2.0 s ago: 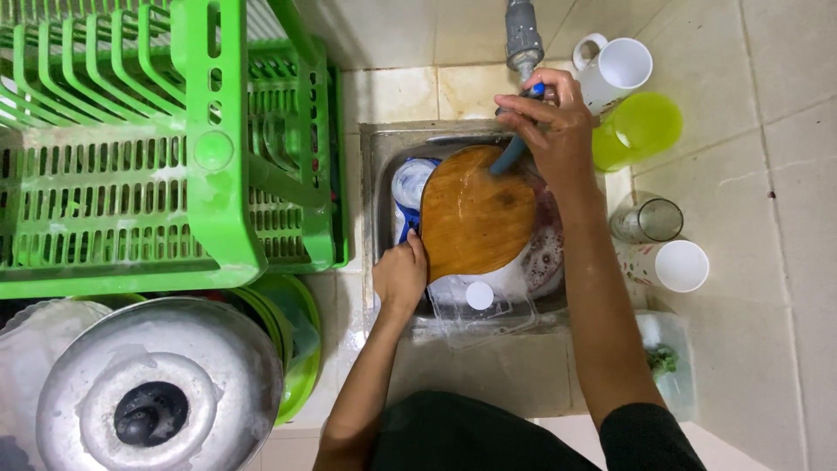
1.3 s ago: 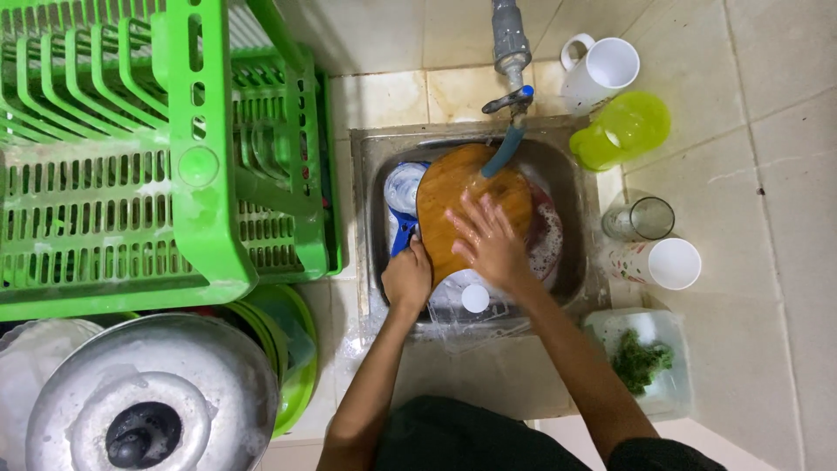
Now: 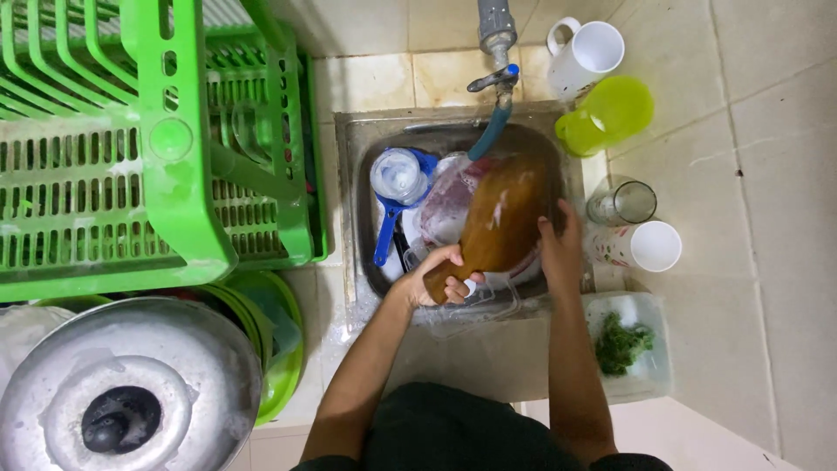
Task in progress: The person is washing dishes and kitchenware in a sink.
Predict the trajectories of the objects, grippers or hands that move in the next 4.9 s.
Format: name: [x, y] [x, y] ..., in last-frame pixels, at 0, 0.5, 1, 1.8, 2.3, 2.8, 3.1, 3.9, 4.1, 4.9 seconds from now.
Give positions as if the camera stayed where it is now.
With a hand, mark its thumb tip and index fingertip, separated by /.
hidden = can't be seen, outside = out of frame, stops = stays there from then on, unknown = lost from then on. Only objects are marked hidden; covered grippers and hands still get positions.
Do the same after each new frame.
round wooden cutting board: [504, 213] [480, 191] [491, 171] [475, 190] [472, 196] [471, 194] [479, 187] [487, 206] [509, 191] [538, 188]
left hand: [464, 266]/[483, 259] [443, 238]/[455, 244] [422, 197]/[430, 224] [409, 217]/[418, 245] [413, 220]/[420, 249] [408, 215]/[415, 253] [437, 204]/[414, 203] [523, 180]/[524, 142] [466, 174]/[451, 142] [437, 183]/[430, 192]
right hand: [545, 213]/[557, 196] [525, 189]/[530, 191] [435, 220]/[451, 178] [413, 199]/[427, 153] [436, 198]/[446, 159] [471, 194]/[512, 155] [539, 180]/[515, 177] [546, 214]/[525, 203] [567, 208]/[540, 195] [593, 211]/[575, 204]

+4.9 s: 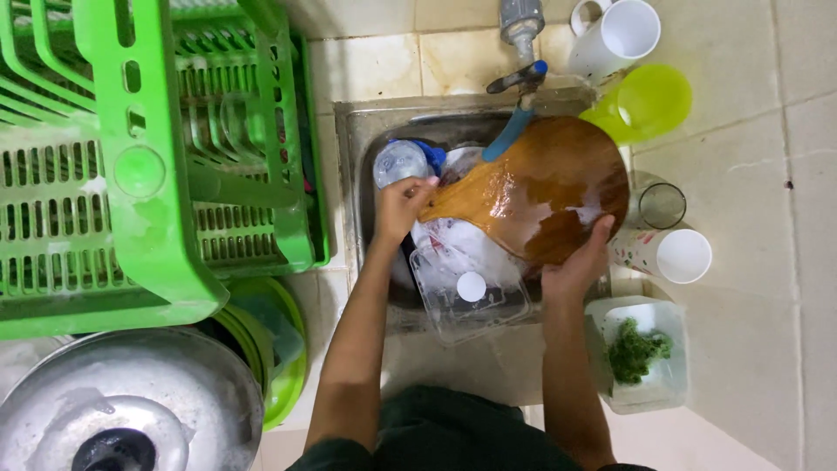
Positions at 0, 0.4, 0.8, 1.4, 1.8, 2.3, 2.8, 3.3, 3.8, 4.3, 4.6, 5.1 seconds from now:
round wooden cutting board: [549, 190] [553, 188] [475, 199] [473, 206] [485, 206] [478, 195] [477, 193] [485, 181] [480, 205] [512, 196] [545, 190] [548, 178]
left hand: [440, 183]/[433, 191] [439, 196]/[437, 198] [455, 269]/[441, 253] [458, 285]/[445, 249] [462, 284]/[451, 256] [460, 276]/[448, 247] [455, 280]/[444, 251] [455, 256]/[416, 209] [511, 166]/[511, 129] [525, 187]/[513, 147] [461, 195]/[448, 196] [441, 182]/[435, 178]
right hand: [610, 218]/[589, 207] [615, 205]/[595, 192] [453, 195]/[476, 168] [436, 156]/[446, 129] [449, 168]/[458, 131] [439, 187]/[458, 143] [422, 223]/[419, 185] [536, 170]/[515, 164] [535, 202]/[532, 186] [571, 213]/[554, 200] [599, 222]/[585, 201] [590, 222]/[581, 198]

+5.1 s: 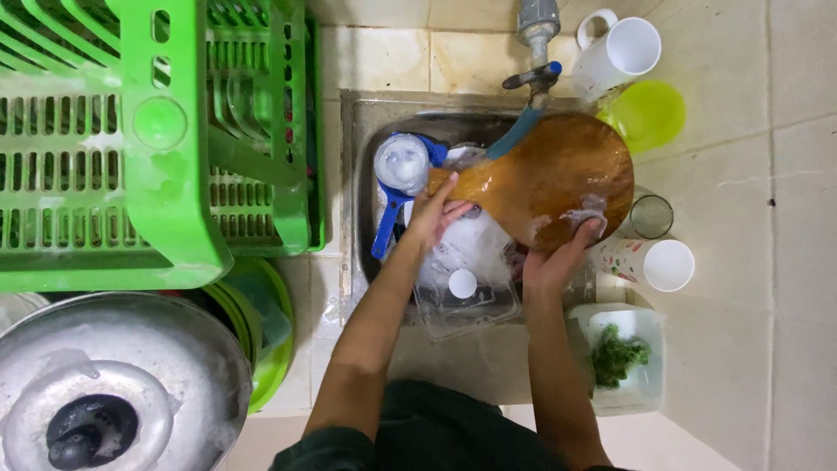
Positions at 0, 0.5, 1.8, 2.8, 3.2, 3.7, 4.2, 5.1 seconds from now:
round wooden cutting board: [556, 181] [478, 203] [475, 205] [484, 210] [490, 181] [516, 183] [505, 200] [474, 199]
left hand: [448, 177]/[442, 173] [458, 265]/[456, 249] [404, 224]/[453, 242] [438, 228]/[452, 243] [462, 198]/[433, 172] [471, 171]/[439, 147] [437, 257]/[446, 213] [456, 288]/[458, 278]
right hand: [597, 227]/[586, 203] [525, 184]/[529, 174] [438, 178]/[467, 142] [453, 207]/[469, 165] [558, 164]/[526, 165] [586, 193]/[555, 174] [584, 186]/[554, 178] [452, 164]/[480, 121]

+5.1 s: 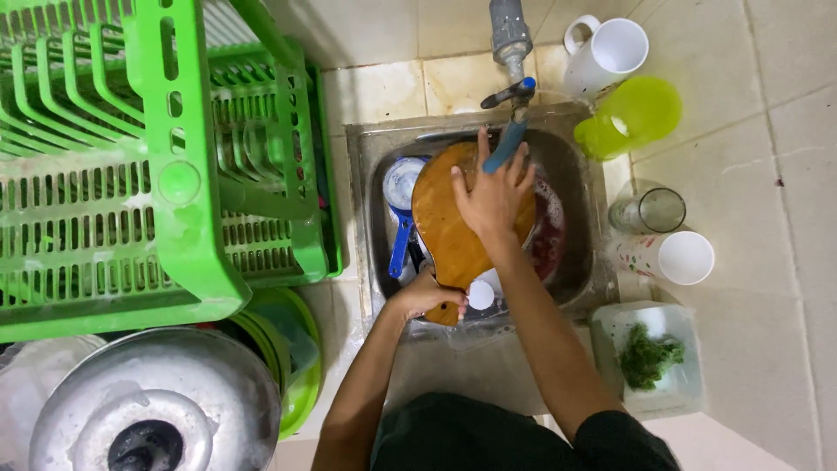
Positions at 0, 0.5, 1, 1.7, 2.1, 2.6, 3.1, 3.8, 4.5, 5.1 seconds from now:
round wooden cutting board: [472, 212] [471, 200] [467, 201] [465, 199] [426, 203] [398, 211] [421, 242] [348, 336] [359, 283] [362, 250]
left hand: [463, 299]/[465, 290] [461, 288]/[463, 279] [456, 285]/[459, 273] [427, 232]/[420, 255] [406, 249]/[383, 278] [379, 260]/[354, 292] [405, 307]/[414, 308] [323, 366]/[324, 353] [339, 325]/[340, 293] [310, 292]/[324, 281]
right hand: [446, 181]/[469, 138] [430, 208]/[430, 170] [461, 218]/[481, 177] [506, 177]/[531, 157] [482, 148]/[474, 169] [457, 174]/[459, 169] [468, 273]/[449, 299] [437, 331]/[426, 316] [442, 305]/[441, 260] [448, 299]/[456, 289]

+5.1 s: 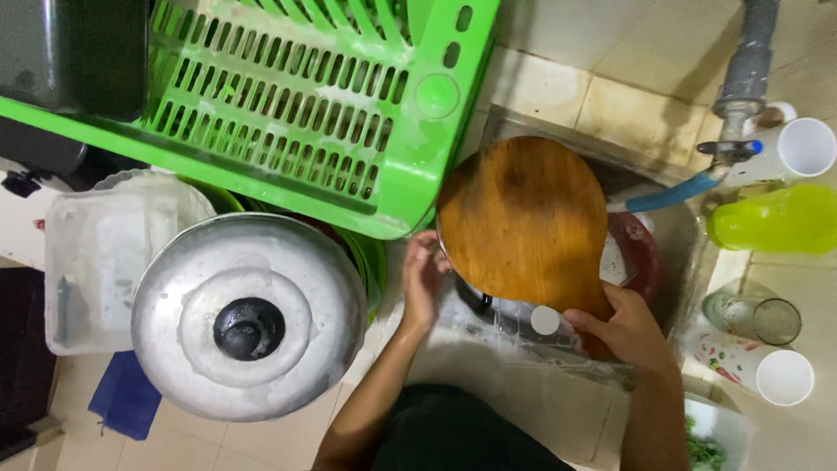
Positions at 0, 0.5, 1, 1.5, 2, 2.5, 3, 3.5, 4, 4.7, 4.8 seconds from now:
round wooden cutting board: [523, 226] [543, 61] [438, 22] [369, 35] [413, 53] stops
plain clear plastic lid: [576, 253] [576, 253] [576, 253] [576, 253] [565, 251] [581, 238] [604, 219] [582, 195] [575, 234] [581, 209] [593, 204]
left hand: [434, 243]/[444, 239] [447, 239]/[452, 231] [454, 247]/[459, 246] [451, 253]/[455, 255] [524, 260]/[512, 239] [527, 238]/[526, 233] [575, 203]/[571, 208] [563, 208]/[576, 176] [567, 270]/[609, 226] [577, 208]/[589, 185] [570, 221]/[587, 182]
right hand: [568, 307]/[570, 301] [560, 174]/[582, 156] [502, 62]/[493, 109] [436, 64]/[435, 52] [574, 249]/[593, 231] [614, 261]/[638, 256] [677, 244]/[682, 227] [616, 171]/[639, 151] [646, 223]/[625, 208] [632, 206]/[654, 198] [606, 197]/[645, 175]

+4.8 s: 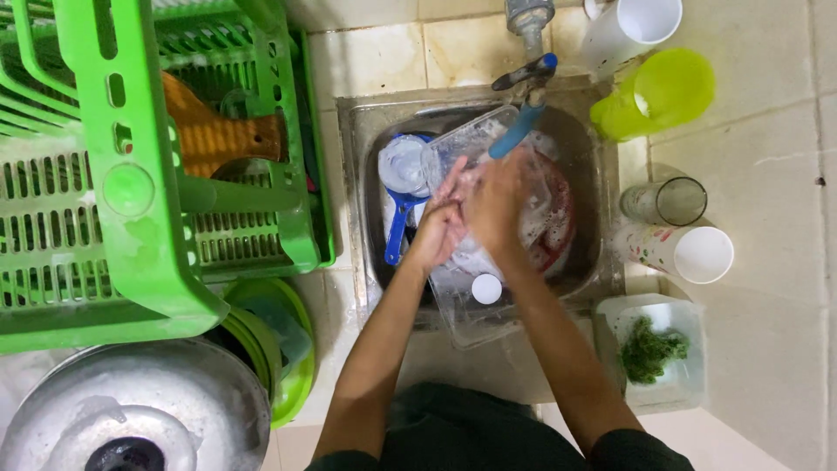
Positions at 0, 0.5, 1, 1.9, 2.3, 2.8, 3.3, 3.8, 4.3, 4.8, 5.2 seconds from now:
plain clear plastic lid: [487, 173] [486, 188] [490, 198] [462, 228] [454, 231] [513, 197] [513, 210] [513, 232] [478, 216] [452, 219] [454, 221]
left hand: [454, 215]/[458, 164] [438, 233]/[446, 175] [448, 227]/[460, 174] [439, 222]/[438, 180] [441, 252]/[478, 225] [514, 191]/[497, 152] [447, 175]/[457, 173] [449, 178]/[468, 176] [427, 193]/[437, 203] [440, 233]/[428, 188] [437, 238]/[423, 202]
right hand: [486, 168]/[511, 133] [457, 162]/[467, 128] [469, 184]/[493, 153] [484, 149]/[478, 150] [527, 177]/[505, 180] [542, 206]/[546, 178] [543, 187]/[551, 162] [552, 198]/[557, 172] [533, 180]/[518, 171] [504, 169]/[489, 187] [503, 160]/[489, 176]

